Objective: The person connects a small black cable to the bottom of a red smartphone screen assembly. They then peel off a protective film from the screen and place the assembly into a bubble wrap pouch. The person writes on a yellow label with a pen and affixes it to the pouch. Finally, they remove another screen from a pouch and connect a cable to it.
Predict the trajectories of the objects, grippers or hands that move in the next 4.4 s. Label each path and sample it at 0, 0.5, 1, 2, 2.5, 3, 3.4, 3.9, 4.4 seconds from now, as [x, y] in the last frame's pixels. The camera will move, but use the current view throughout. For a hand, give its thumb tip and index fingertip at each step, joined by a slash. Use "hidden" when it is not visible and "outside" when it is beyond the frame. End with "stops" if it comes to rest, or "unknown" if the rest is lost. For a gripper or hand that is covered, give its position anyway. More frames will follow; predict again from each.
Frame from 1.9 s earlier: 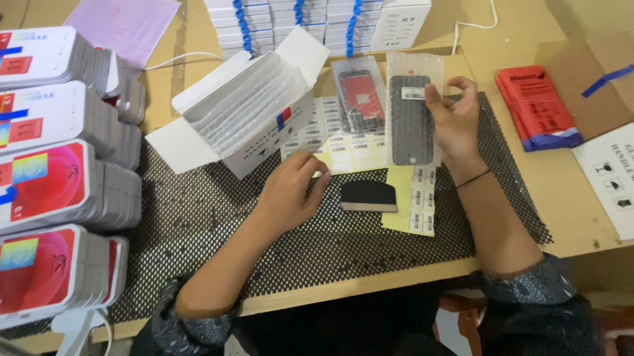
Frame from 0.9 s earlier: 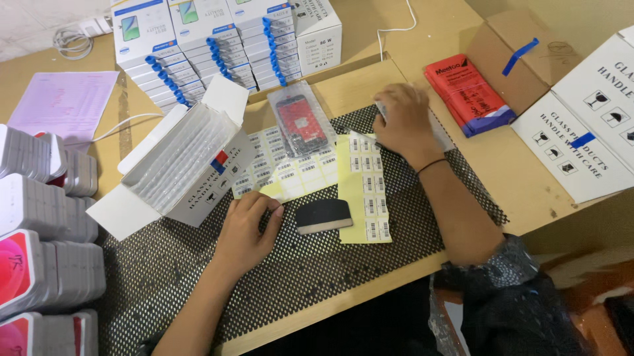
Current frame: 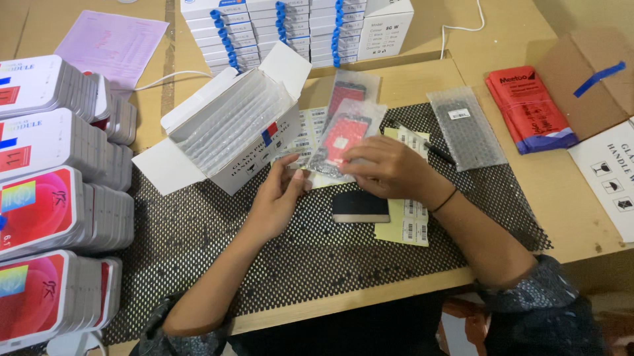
red smartphone screen assembly: [343, 141] [316, 170] [327, 173] [344, 186] [411, 119] [359, 198] [322, 166] [354, 152] [355, 157]
clear bubble wrap pouch: [345, 138] [318, 167] [327, 170] [347, 185] [335, 163] [287, 178] stops
left hand: [297, 172]/[297, 158] [289, 174]/[292, 151] [343, 225]/[301, 146] [325, 210]/[336, 171] [323, 203]/[312, 153] [342, 208]/[354, 195] [305, 184]/[314, 170] [338, 203]/[342, 198] [334, 204]/[341, 201]
right hand: [353, 171]/[341, 172] [344, 179]/[337, 151] [365, 162]/[362, 147] [358, 179]/[359, 175] [460, 88]/[452, 97] [361, 160]/[364, 162] [337, 195]/[325, 182] [364, 191]/[352, 170] [363, 198]/[352, 176]

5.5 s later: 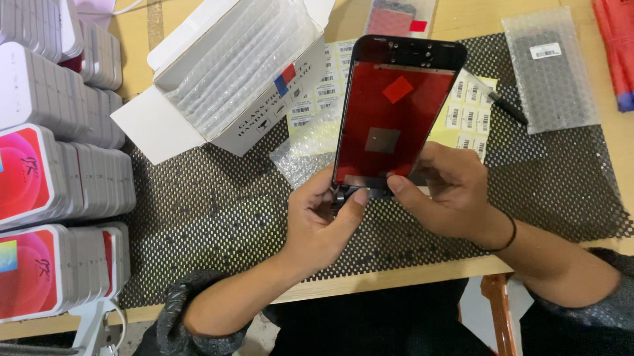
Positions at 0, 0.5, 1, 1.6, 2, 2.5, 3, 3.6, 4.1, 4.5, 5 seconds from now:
red smartphone screen assembly: [391, 119] [386, 122] [390, 113] [389, 111] [388, 111] [387, 112] [387, 117] [386, 123] [388, 124] [398, 115] [406, 110]
left hand: [368, 189]/[367, 181] [382, 194]/[368, 174] [390, 198]/[373, 173] [381, 197]/[370, 165] [379, 199]/[369, 172] [379, 199]/[368, 174] [378, 190]/[370, 172] [385, 196]/[370, 181] [383, 195]/[368, 177] [361, 185]/[358, 166] [349, 190]/[357, 159]

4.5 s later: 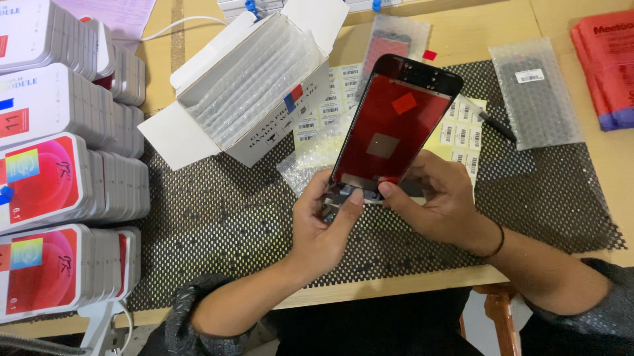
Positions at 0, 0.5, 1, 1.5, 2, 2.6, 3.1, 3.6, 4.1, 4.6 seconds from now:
red smartphone screen assembly: [393, 129] [400, 124] [422, 105] [428, 101] [427, 107] [428, 113] [430, 111] [427, 111] stops
left hand: [360, 190]/[358, 173] [350, 194]/[357, 167] [372, 196]/[359, 155] [369, 194]/[362, 174] [382, 199]/[375, 180] [381, 201]/[376, 184] [377, 199]/[353, 180] [377, 201]/[348, 181] [367, 198]/[345, 184] [364, 196]/[346, 184]
right hand: [386, 188]/[385, 164] [392, 183]/[392, 155] [417, 162]/[414, 131] [423, 155]/[412, 118] [410, 162]/[419, 111] [390, 177]/[417, 123] [392, 171]/[417, 121] [390, 170]/[415, 123] stops

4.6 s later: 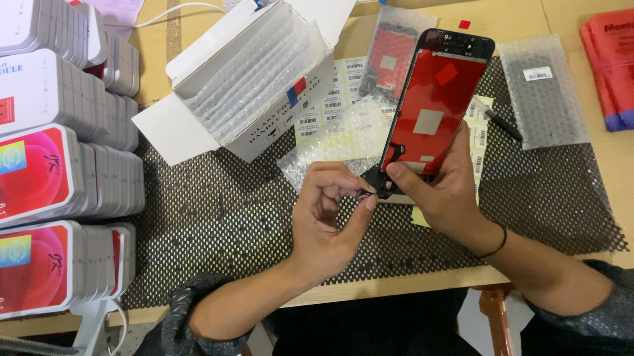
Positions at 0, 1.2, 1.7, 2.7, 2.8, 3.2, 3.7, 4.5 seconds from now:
red smartphone screen assembly: [435, 108] [438, 143] [430, 145] [441, 118] stops
left hand: [369, 197]/[351, 185] [368, 212]/[341, 199] [366, 210]/[339, 200] [360, 202]/[340, 187] [361, 201]/[341, 185] [362, 202]/[339, 184] [364, 202]/[335, 186] [365, 202]/[337, 190]
right hand: [395, 166]/[421, 121] [401, 187]/[430, 131] [392, 184]/[406, 149] [396, 179]/[452, 118] [393, 179]/[445, 122] [394, 179]/[447, 121] stops

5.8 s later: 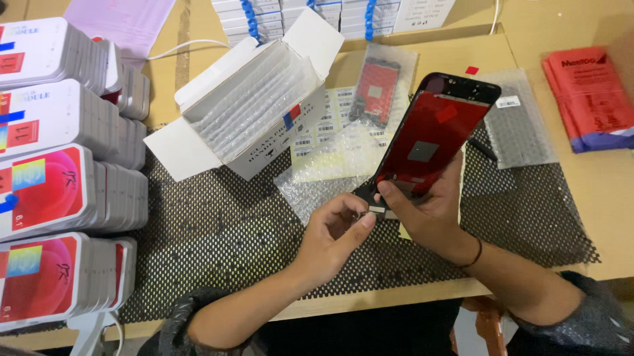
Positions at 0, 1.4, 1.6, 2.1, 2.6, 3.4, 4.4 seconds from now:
red smartphone screen assembly: [432, 136] [428, 137] [429, 139] [413, 152] [412, 142] [415, 138] [394, 158]
left hand: [374, 217]/[369, 218] [370, 216]/[362, 211] [370, 216]/[361, 212] [370, 215]/[343, 193] [372, 213]/[358, 207] [367, 222]/[350, 186] [361, 212]/[351, 194]
right hand: [385, 182]/[419, 136] [383, 187]/[423, 131] [390, 185]/[426, 133] [376, 204]/[409, 154] [383, 187]/[405, 140] [387, 191]/[410, 135] [380, 209]/[398, 147]

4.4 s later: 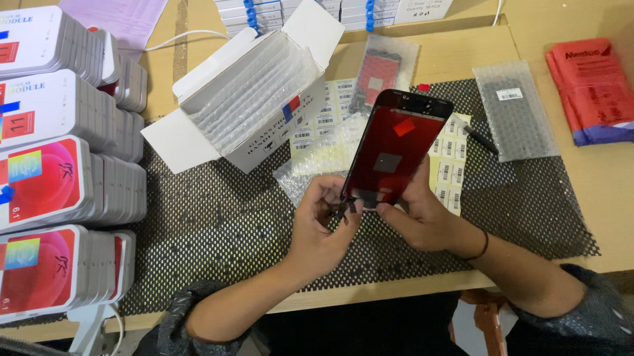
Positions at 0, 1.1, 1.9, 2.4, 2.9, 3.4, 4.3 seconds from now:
red smartphone screen assembly: [394, 149] [397, 150] [424, 140] [431, 152] [432, 163] [434, 166] [446, 150]
left hand: [359, 203]/[350, 186] [351, 217]/[354, 182] [365, 208]/[366, 178] [369, 218]/[362, 187] [359, 210]/[349, 194] [359, 209]/[355, 203] [361, 209]/[353, 206]
right hand: [378, 201]/[398, 139] [388, 206]/[414, 130] [382, 203]/[440, 126] [379, 211]/[423, 162] [385, 232]/[374, 218] [391, 229]/[374, 220] [398, 212]/[381, 213]

